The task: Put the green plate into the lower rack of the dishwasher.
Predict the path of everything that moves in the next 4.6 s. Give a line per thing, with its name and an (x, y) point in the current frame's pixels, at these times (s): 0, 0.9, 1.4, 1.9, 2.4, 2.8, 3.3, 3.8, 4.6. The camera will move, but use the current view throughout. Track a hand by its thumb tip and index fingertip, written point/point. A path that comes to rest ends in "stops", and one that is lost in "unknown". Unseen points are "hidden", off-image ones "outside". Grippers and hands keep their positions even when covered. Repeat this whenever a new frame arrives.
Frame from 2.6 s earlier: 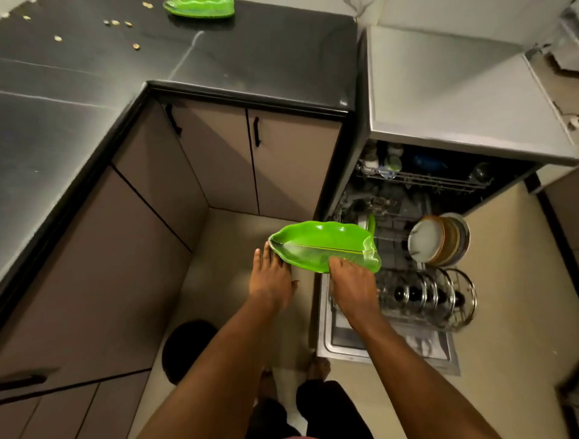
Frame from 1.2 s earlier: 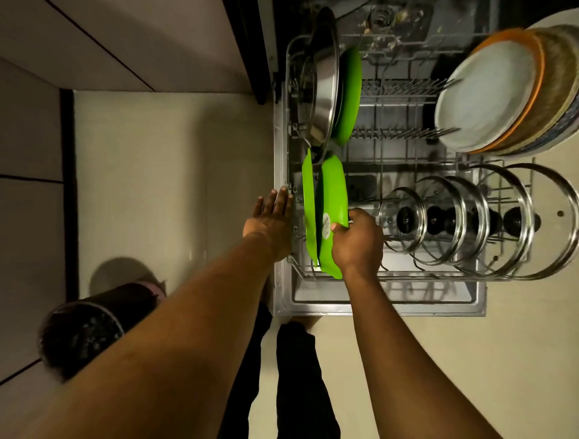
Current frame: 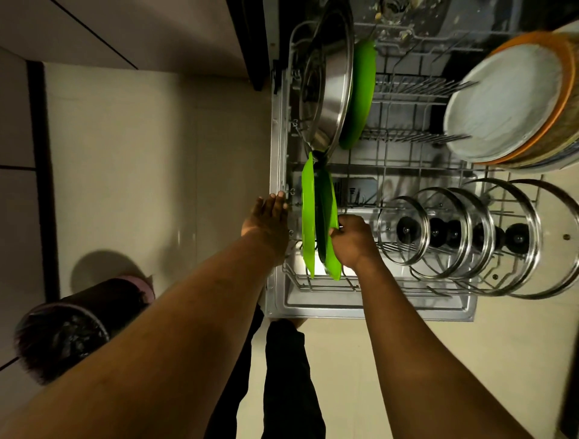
green leaf-shaped plate: (327, 220) (326, 211) (327, 217) (328, 242) (328, 242) hidden hidden hidden hidden
left hand: (281, 247)/(285, 198) (283, 247)/(285, 198) (280, 246)/(286, 198) (276, 266)/(277, 217) (182, 403)/(139, 302) unknown
right hand: (330, 230)/(328, 227) (324, 237)/(318, 232) (337, 233)/(329, 247) (327, 263)/(327, 257) (251, 380)/(261, 297) unknown

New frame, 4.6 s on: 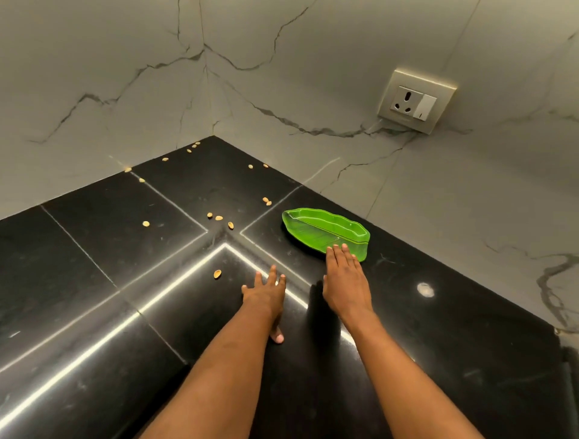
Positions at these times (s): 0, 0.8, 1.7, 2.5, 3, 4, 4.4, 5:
green leaf-shaped plate: (327, 233) (327, 234) (331, 335) outside hidden hidden outside outside
left hand: (278, 339)/(282, 270) (276, 337)/(281, 270) (259, 393)/(243, 334) outside unknown
right hand: (330, 271)/(332, 240) (335, 277)/(329, 266) (343, 390)/(331, 391) outside unknown

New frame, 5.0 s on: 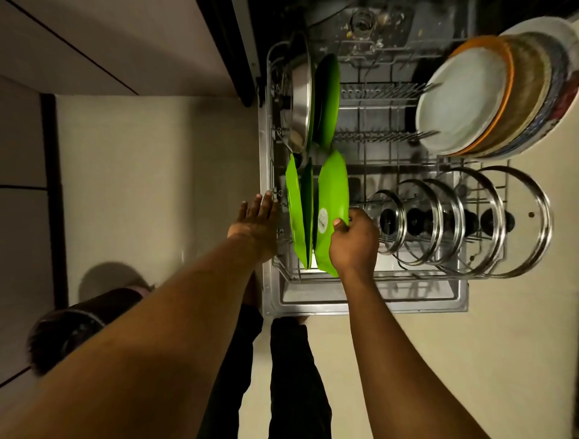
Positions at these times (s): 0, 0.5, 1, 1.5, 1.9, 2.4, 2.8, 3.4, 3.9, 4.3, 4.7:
green leaf-shaped plate: (332, 210) (322, 210) stops
left hand: (272, 236)/(275, 196) (276, 241)/(274, 197) (277, 242)/(275, 198) (269, 237)/(272, 195) (236, 257)/(236, 206) outside unknown
right hand: (342, 219)/(341, 218) (328, 219)/(326, 215) (320, 229)/(321, 224) (328, 227)/(334, 218) (298, 247)/(311, 226) (27, 415)/outside unknown

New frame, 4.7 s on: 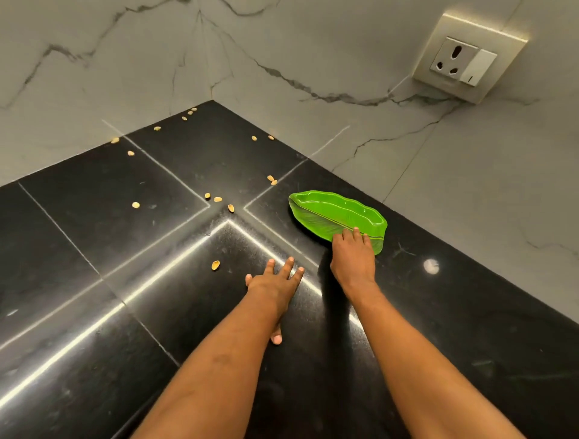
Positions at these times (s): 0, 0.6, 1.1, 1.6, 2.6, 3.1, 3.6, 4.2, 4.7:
green leaf-shaped plate: (338, 220) (343, 246) (355, 301) outside hidden hidden outside outside outside
left hand: (274, 341)/(300, 266) (273, 339)/(300, 265) (288, 348)/(285, 283) outside unknown
right hand: (345, 250)/(341, 237) (339, 287)/(335, 280) (368, 364)/(357, 364) outside unknown

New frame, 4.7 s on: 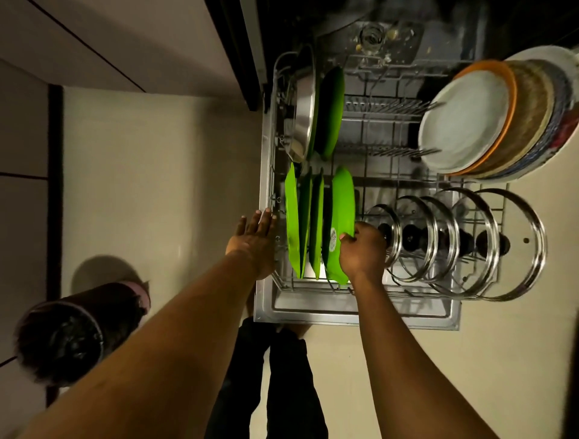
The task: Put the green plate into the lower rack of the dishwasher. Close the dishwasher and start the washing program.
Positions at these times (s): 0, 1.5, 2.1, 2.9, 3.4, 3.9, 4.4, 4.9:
green leaf-shaped plate: (341, 224) (376, 124) stops
wire dishwasher rack with plates and lids: (375, 181) (375, 181) (372, 189) (387, 124) (392, 101) (397, 62) (401, 30) (401, 27)
left hand: (270, 251)/(273, 212) (290, 311)/(282, 271) (343, 321)/(337, 292) (359, 226)/(344, 204) (358, 200)/(348, 169) (358, 161)/(351, 119) (360, 115)/(357, 64) (359, 110)/(356, 57)
right hand: (345, 233)/(343, 238) (364, 287)/(366, 270) (411, 334)/(419, 301) (391, 234)/(428, 210) (395, 210)/(434, 178) (402, 166)/(436, 126) (407, 119)/(441, 73) (408, 113)/(442, 63)

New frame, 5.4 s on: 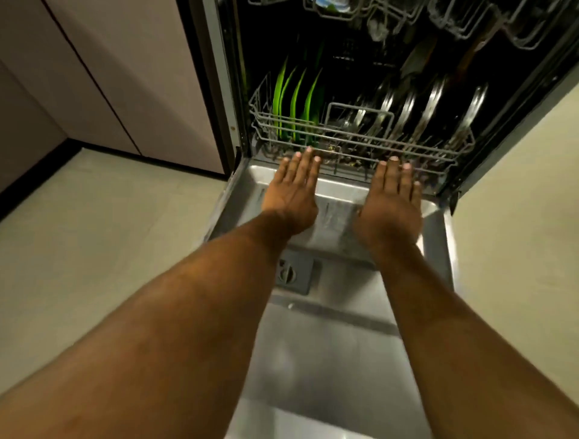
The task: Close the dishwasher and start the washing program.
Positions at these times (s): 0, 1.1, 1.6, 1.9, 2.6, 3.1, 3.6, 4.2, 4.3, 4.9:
steel dishwasher door: (330, 312) (330, 312) (317, 319) (309, 319) (328, 310) (400, 166) (439, 22) outside outside (420, 30)
left hand: (314, 198)/(313, 155) outside outside outside outside unknown
right hand: (364, 209)/(389, 161) outside outside outside outside unknown

